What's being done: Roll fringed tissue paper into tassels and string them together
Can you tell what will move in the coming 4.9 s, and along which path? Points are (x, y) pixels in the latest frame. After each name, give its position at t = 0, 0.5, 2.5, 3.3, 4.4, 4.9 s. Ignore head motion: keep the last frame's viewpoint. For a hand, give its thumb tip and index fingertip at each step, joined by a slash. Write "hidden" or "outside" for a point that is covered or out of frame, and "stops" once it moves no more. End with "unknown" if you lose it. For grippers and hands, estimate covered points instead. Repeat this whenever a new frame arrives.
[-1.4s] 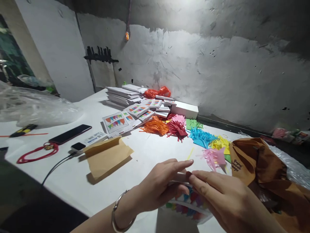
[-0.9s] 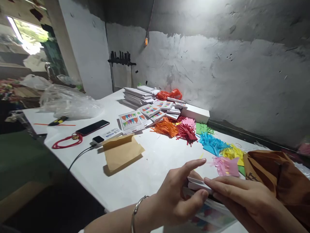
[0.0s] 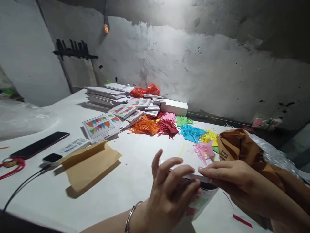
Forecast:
white box printed with colorful tassels: (196, 194) (199, 192) (51, 216) (82, 217) (109, 210) (107, 208)
folded brown kraft paper: (90, 166) (90, 166) (81, 170) (104, 179) (122, 171) (122, 171)
left hand: (192, 183)/(200, 183) (204, 186)/(215, 184) (59, 197)/(64, 207) (104, 176)/(108, 179) (127, 175)/(127, 183) (125, 171)/(129, 169)
right hand: (211, 181)/(195, 176) (221, 197)/(202, 172) (85, 147)/(88, 148) (117, 177)/(117, 176) (136, 174)/(132, 174) (143, 171)/(139, 174)

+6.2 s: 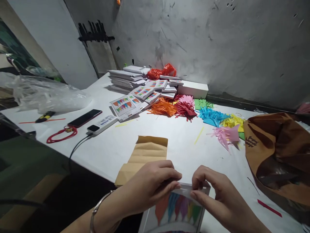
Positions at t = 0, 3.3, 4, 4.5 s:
brown fabric bag: (280, 159) (280, 159) (290, 162) (295, 150)
left hand: (178, 182)/(183, 184) (235, 162)/(234, 156) unknown
right hand: (195, 192)/(198, 196) (279, 201)/(268, 194) (259, 182)/(250, 177) (232, 130)/(234, 127)

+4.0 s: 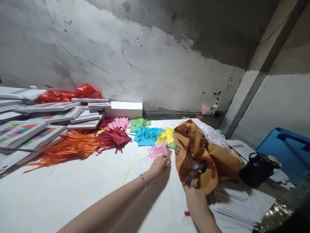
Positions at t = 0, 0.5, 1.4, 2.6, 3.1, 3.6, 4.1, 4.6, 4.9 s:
yellow fringed tissue bundle: (166, 136) (165, 138) (161, 142) (158, 144) (156, 144) (158, 147) (154, 144) stops
brown fabric bag: (201, 159) (197, 152) stops
right hand: (187, 193)/(183, 191) (165, 147)/(167, 144) (162, 143)/(163, 139) (156, 142)/(157, 140) (169, 143)/(171, 140) (173, 143)/(174, 140) (171, 143)/(171, 142) stops

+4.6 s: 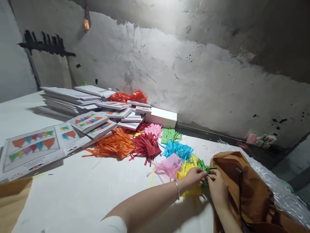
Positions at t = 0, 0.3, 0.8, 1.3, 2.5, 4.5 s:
green fringed tissue bundle: (205, 172) (204, 173) (205, 171) (204, 173) (203, 175) (207, 161)
left hand: (208, 174)/(207, 174) (205, 174)/(204, 174) (206, 175)/(205, 175) (206, 177)/(204, 175) (206, 178)/(205, 174) (220, 201)/(221, 185)
right hand: (208, 175)/(209, 172) (209, 176)/(208, 174) (201, 175)/(203, 175) (204, 173)/(205, 173) (205, 174)/(206, 173) outside

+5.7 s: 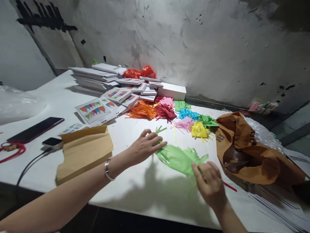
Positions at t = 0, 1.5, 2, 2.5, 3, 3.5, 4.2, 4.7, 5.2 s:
light green fringed tissue sheet: (180, 159) (172, 180) (163, 179) (166, 177) (166, 182) (165, 181) (163, 181) (160, 179) (160, 181)
left hand: (152, 146)/(166, 144) (150, 186)/(162, 184) (139, 175)/(148, 173) (157, 194)/(167, 185) (156, 199)/(160, 192) (153, 191)/(157, 195) (152, 172)/(150, 178) (154, 170)/(155, 169) (154, 177)/(155, 181)
right hand: (198, 171)/(191, 164) (224, 179)/(223, 165) (161, 199)/(162, 181) (173, 195)/(168, 181) (175, 201)/(169, 197) (169, 195)/(168, 188) (171, 172)/(173, 181) (168, 181)/(163, 180) (170, 182)/(164, 181)

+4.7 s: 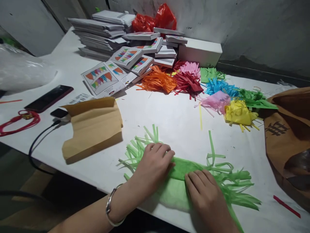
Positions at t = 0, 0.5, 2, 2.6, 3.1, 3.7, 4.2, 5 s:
light green fringed tissue sheet: (180, 177) (180, 180) (183, 183) (180, 183) (176, 183) (182, 184) (179, 180) outside
left hand: (172, 162)/(173, 162) (173, 173)/(174, 178) (171, 170)/(169, 175) (171, 172)/(170, 177) (172, 170)/(171, 176) (169, 167)/(170, 172) (176, 169)/(174, 175) unknown
right hand: (192, 184)/(183, 178) (195, 187)/(185, 180) (200, 183)/(196, 185) (189, 181)/(183, 181) (185, 180)/(179, 188) (197, 176)/(194, 182) (190, 177)/(183, 179) unknown

